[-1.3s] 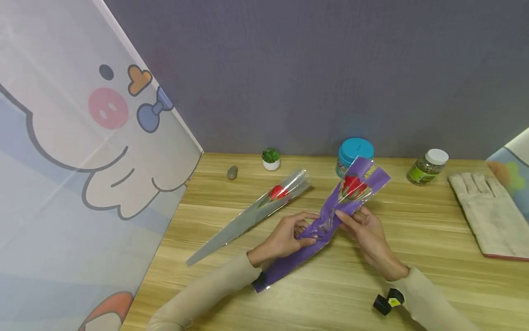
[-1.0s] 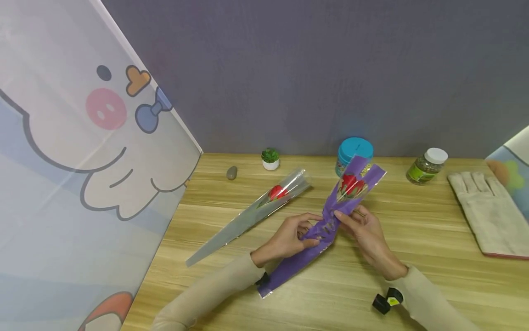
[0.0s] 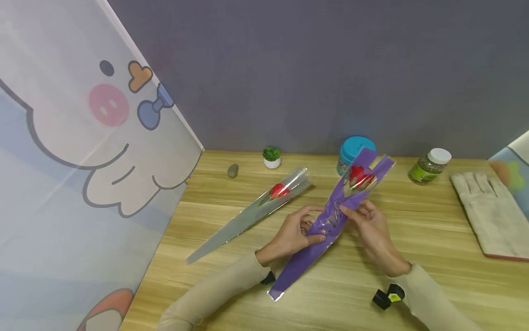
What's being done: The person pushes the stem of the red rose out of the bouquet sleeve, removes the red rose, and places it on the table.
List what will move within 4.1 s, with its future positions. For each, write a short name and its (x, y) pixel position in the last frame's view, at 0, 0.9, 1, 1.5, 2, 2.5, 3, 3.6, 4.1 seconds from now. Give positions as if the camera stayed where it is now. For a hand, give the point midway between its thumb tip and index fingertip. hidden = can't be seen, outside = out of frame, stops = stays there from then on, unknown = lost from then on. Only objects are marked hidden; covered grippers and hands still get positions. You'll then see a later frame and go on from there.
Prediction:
purple bouquet sleeve: (330, 222) (345, 201) (349, 197) (360, 185) (360, 186) (359, 188) (359, 187) (355, 189) (352, 192)
red rose with long stem: (360, 178) (381, 158) (385, 153) (399, 140) (398, 140) (398, 140) (399, 138) (393, 125) (398, 121)
left hand: (328, 229) (323, 243) (323, 246) (324, 246) (324, 247) (327, 248) (328, 245) (329, 240) (329, 238)
right hand: (347, 205) (368, 184) (372, 180) (384, 168) (384, 169) (384, 171) (381, 171) (371, 178) (366, 182)

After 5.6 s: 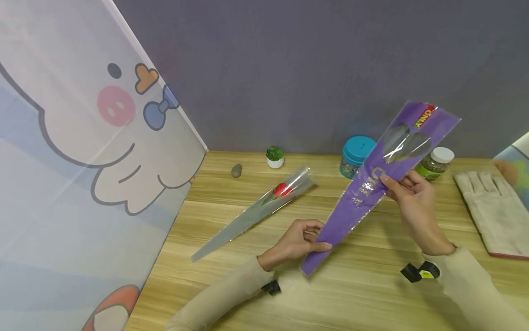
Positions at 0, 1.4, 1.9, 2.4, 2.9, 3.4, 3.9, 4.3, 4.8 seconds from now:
purple bouquet sleeve: (369, 188) (368, 187) (365, 188) (366, 190) (361, 193) (358, 193) (362, 191) (367, 187) (370, 184)
red rose with long stem: (424, 116) (419, 116) (419, 115) (424, 111) (405, 103) (407, 105) (423, 97) (433, 90) (438, 89)
left hand: (334, 247) (341, 235) (339, 235) (342, 233) (345, 229) (343, 230) (340, 238) (336, 238) (340, 225)
right hand: (392, 174) (388, 175) (384, 179) (385, 181) (374, 188) (372, 188) (379, 182) (388, 177) (390, 176)

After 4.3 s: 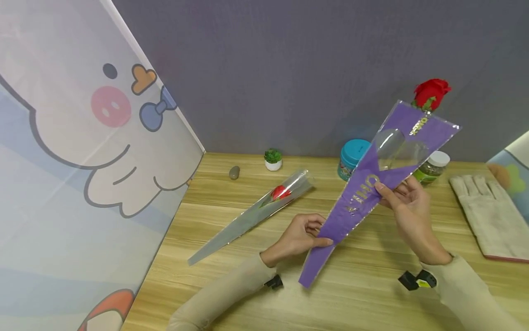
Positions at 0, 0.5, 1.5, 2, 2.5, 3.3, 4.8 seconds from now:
purple bouquet sleeve: (366, 190) (369, 187) (362, 191) (359, 192) (355, 193) stops
red rose with long stem: (431, 95) (436, 94) (420, 99) (408, 98) (401, 94) (389, 97) (395, 87)
left hand: (335, 241) (339, 228) (345, 232) (342, 231) (341, 229) (343, 229) (340, 234)
right hand: (386, 180) (389, 179) (380, 184) (376, 188) (371, 190) (367, 197) (372, 192)

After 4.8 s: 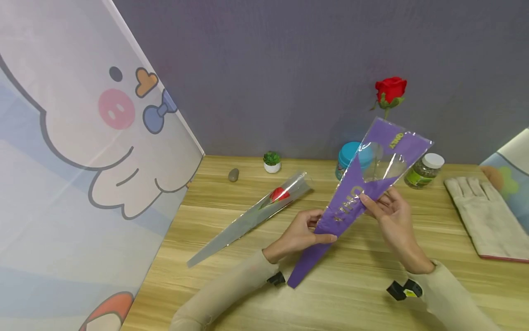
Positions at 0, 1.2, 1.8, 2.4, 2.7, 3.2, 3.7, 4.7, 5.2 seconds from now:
purple bouquet sleeve: (351, 198) (346, 203) (349, 206) (352, 213) (353, 218) (352, 226) (346, 230) (328, 236) (316, 239)
red rose with long stem: (390, 91) (374, 112) (384, 118) (396, 130) (397, 136) (400, 139) (421, 136) hidden hidden
left hand: (339, 234) (340, 233) (338, 238) (339, 248) (338, 254) (339, 255) (331, 256) (314, 255) (308, 250)
right hand: (370, 193) (363, 197) (391, 184) (411, 154) (400, 157) (400, 160) (417, 156) unknown

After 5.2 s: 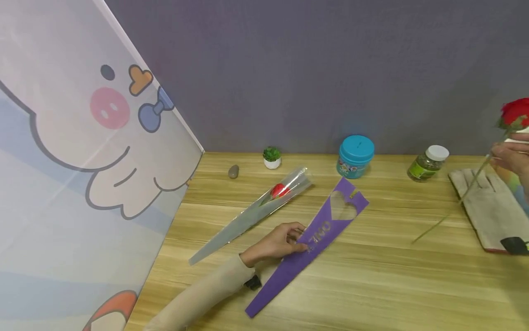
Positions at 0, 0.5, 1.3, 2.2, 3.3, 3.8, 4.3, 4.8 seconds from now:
red rose with long stem: hidden (415, 155) (375, 182) stops
red rose in clear grey sleeve: (254, 213) (254, 213) (254, 213) (254, 213) (254, 213) (258, 213) (260, 213) (267, 211)
left hand: (309, 247) (304, 246) (300, 243) (291, 240) (248, 206) (248, 211) (251, 214) (260, 210)

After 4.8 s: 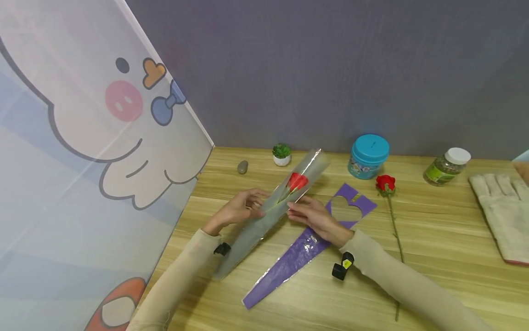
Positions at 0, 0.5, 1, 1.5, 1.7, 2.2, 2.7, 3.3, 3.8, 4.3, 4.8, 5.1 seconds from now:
red rose in clear grey sleeve: (274, 209) (286, 210) (312, 206) (328, 208) (331, 207) (347, 192) (357, 179) (358, 182) (355, 186) (353, 190) stops
left hand: (267, 207) (281, 203) (304, 201) (321, 203) (325, 206) (334, 230) (337, 240) (339, 245) (341, 246) (341, 244) (340, 240) (341, 237)
right hand: (290, 205) (304, 194) (325, 188) (340, 188) (343, 188) (362, 172) (376, 158) (377, 161) (373, 167) (367, 174) (360, 182) (356, 188)

